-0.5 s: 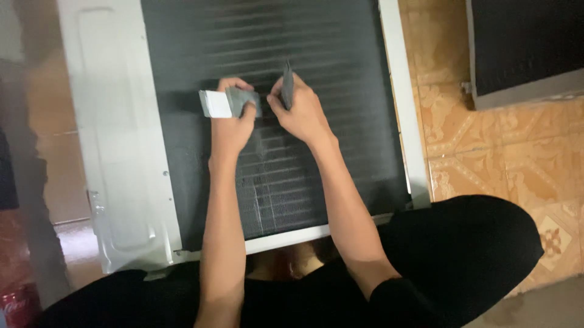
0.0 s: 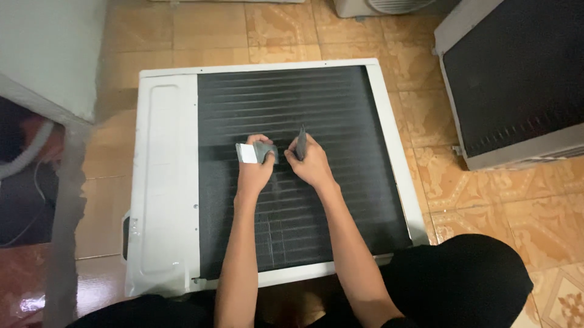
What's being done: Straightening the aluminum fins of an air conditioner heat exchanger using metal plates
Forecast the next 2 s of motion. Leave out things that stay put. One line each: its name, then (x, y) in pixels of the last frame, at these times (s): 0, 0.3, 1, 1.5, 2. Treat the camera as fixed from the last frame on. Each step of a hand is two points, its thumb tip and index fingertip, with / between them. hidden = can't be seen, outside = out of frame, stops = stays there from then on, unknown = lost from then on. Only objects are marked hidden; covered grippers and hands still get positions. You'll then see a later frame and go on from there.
flat dark gray metal plate: (301, 143) (301, 145) (293, 160) (297, 155) (300, 147)
left hand: (270, 155)/(266, 140) (269, 156)/(266, 141) (275, 170)/(271, 150) (271, 163)/(268, 145) (272, 157)/(270, 139)
right hand: (290, 155)/(292, 152) (289, 155)/(292, 154) (292, 171)/(298, 167) (291, 164)/(296, 165) (290, 162)/(295, 161)

